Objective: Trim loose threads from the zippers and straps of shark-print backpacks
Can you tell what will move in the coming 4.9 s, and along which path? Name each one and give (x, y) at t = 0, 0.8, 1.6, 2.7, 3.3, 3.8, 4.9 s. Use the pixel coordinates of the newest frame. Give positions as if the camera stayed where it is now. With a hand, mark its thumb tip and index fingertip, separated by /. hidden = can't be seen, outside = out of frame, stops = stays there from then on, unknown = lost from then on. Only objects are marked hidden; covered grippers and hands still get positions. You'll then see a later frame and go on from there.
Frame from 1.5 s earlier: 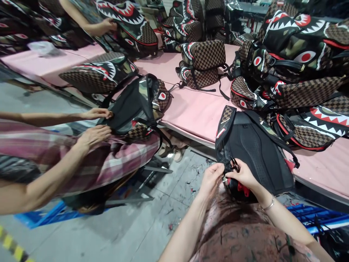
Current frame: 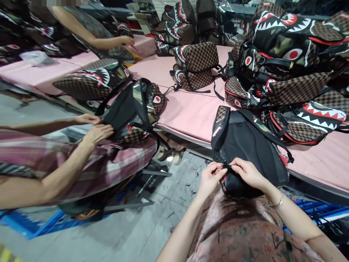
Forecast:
shark-print backpack with black padded back: (249, 151) (248, 150) (248, 150) (248, 149) (250, 155) (247, 156) (248, 158)
black and red thread snips: (232, 167) (238, 162) (238, 164) (232, 166) (237, 157) (244, 155) (241, 154)
left hand: (227, 170)/(225, 169) (220, 162)/(215, 172) (220, 161)/(214, 169) (221, 162)/(217, 171) (221, 168)/(221, 163) (228, 157)/(226, 148) (235, 155)/(232, 146)
right hand: (232, 167)/(230, 169) (237, 165)/(234, 159) (235, 164)/(233, 159) (233, 168)/(230, 168) (227, 149)/(231, 151) (242, 158)/(241, 153) (242, 156)/(239, 153)

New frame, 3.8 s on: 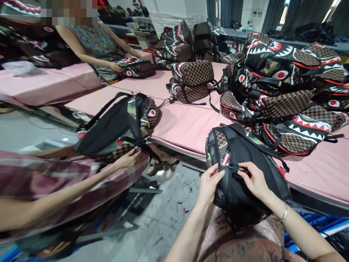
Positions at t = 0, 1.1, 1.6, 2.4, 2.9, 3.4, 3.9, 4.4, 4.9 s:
black and red thread snips: (242, 170) (239, 169) (244, 172) (247, 178) (260, 178) (249, 176) (248, 173) (247, 172) (247, 170)
left hand: (226, 173)/(223, 163) (233, 170)/(229, 160) (230, 169)/(225, 159) (215, 158)/(215, 160) (246, 157)/(238, 161) (245, 155)/(238, 160) (245, 156)/(238, 160) stops
right hand: (241, 172)/(238, 167) (240, 171)/(237, 167) (237, 169)/(238, 163) (238, 169)/(240, 171) (260, 170)/(258, 168) (247, 175)/(248, 176) (247, 173)/(246, 173) (247, 173)/(247, 172) (246, 169)/(246, 169)

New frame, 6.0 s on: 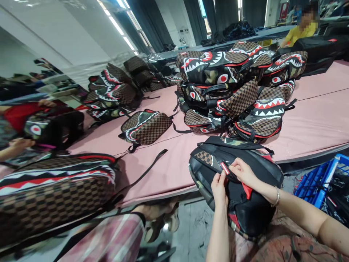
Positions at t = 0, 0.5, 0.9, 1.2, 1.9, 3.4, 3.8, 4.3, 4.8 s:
shark-print backpack with black padded back: (237, 183) (239, 185) (237, 185) (237, 184) (238, 183) (233, 185) (232, 184) (230, 187) (231, 188)
black and red thread snips: (238, 175) (236, 167) (229, 168) (224, 169) (218, 172) (209, 173) (206, 174) (202, 181) (200, 186)
left hand: (225, 172)/(224, 176) (226, 178)/(219, 170) (219, 190)/(214, 179) (217, 192)/(212, 181) (217, 194)/(211, 182) (201, 209)/(195, 189) (200, 208)/(194, 189) (201, 209)/(195, 188) (201, 207)/(191, 187)
right hand: (230, 167)/(233, 170) (230, 170)/(232, 170) (224, 175)/(225, 173) (219, 176)/(221, 174) (212, 179)/(212, 178) (207, 179)/(208, 178) (205, 182)/(206, 180) (201, 189)/(202, 187) (198, 191)/(200, 189)

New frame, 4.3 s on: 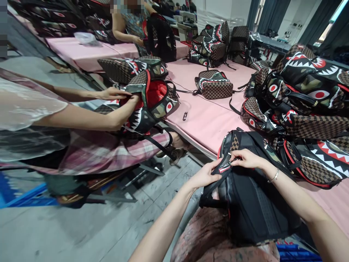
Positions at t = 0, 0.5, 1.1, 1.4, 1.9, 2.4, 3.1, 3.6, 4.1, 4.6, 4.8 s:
shark-print backpack with black padded back: (252, 186) (254, 188) (257, 190) (259, 191) (255, 189) (248, 191) (249, 174) (248, 172) (252, 173) stops
black and red thread snips: (236, 160) (234, 162) (241, 167) (247, 171) (265, 196) (310, 203) (274, 207) (258, 206) (280, 198) (278, 205) (278, 205)
left hand: (223, 178)/(227, 159) (225, 177)/(226, 157) (217, 162)/(215, 166) (217, 170)/(213, 162) (223, 175)/(220, 168) (238, 228)/(255, 219) (251, 197)/(247, 183) (258, 203)/(260, 196) (253, 195)/(253, 196) (257, 196)/(254, 198) (257, 196)/(252, 194)
right hand: (231, 165)/(231, 164) (231, 164)/(231, 164) (237, 158)/(238, 161) (240, 161)/(242, 166) (257, 187)/(255, 193) (301, 193)/(303, 199) (259, 208)/(262, 203) (256, 207)/(256, 209) (275, 202)/(274, 194) (279, 210)/(277, 206) (278, 208)/(276, 204)

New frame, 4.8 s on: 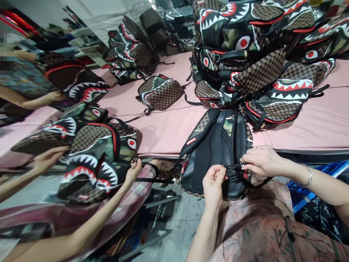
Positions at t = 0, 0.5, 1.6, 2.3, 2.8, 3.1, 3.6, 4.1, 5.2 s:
black and red thread snips: (244, 164) (241, 164) (238, 177) (236, 161) (236, 162) (244, 162) (239, 169) (239, 171) (258, 165)
left hand: (224, 169)/(224, 169) (226, 168)/(224, 171) (219, 158)/(211, 151) (222, 160)/(217, 151) (224, 161)/(218, 151) (220, 160)/(214, 152) (223, 172)/(220, 165) (226, 173)/(230, 174) (230, 170)/(231, 171)
right hand: (242, 168)/(244, 164) (240, 167)/(243, 163) (238, 176)/(237, 176) (240, 161)/(239, 160) (239, 164)/(238, 162) (243, 165)/(241, 163) (232, 172)/(232, 172) (232, 173)/(232, 175) (253, 167)/(251, 160)

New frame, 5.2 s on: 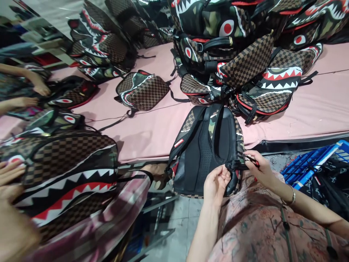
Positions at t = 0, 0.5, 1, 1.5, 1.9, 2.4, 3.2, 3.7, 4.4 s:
black and red thread snips: (251, 160) (248, 168) (247, 167) (247, 164) (247, 165) (248, 164) (252, 163) (249, 168) (253, 161)
left hand: (223, 169)/(225, 170) (223, 168)/(223, 170) (226, 168)/(229, 165) (227, 168)/(229, 164) (227, 168)/(228, 164) (227, 168)/(229, 164) (233, 168)/(231, 164) (234, 169)/(233, 166) (228, 168)/(225, 170)
right hand: (247, 163)/(244, 156) (246, 171)/(242, 163) (245, 170)/(241, 162) (245, 168)/(242, 163) (245, 168)/(241, 164) (247, 168)/(242, 164) (248, 166)/(244, 162) (245, 172)/(241, 166) (250, 164)/(246, 161)

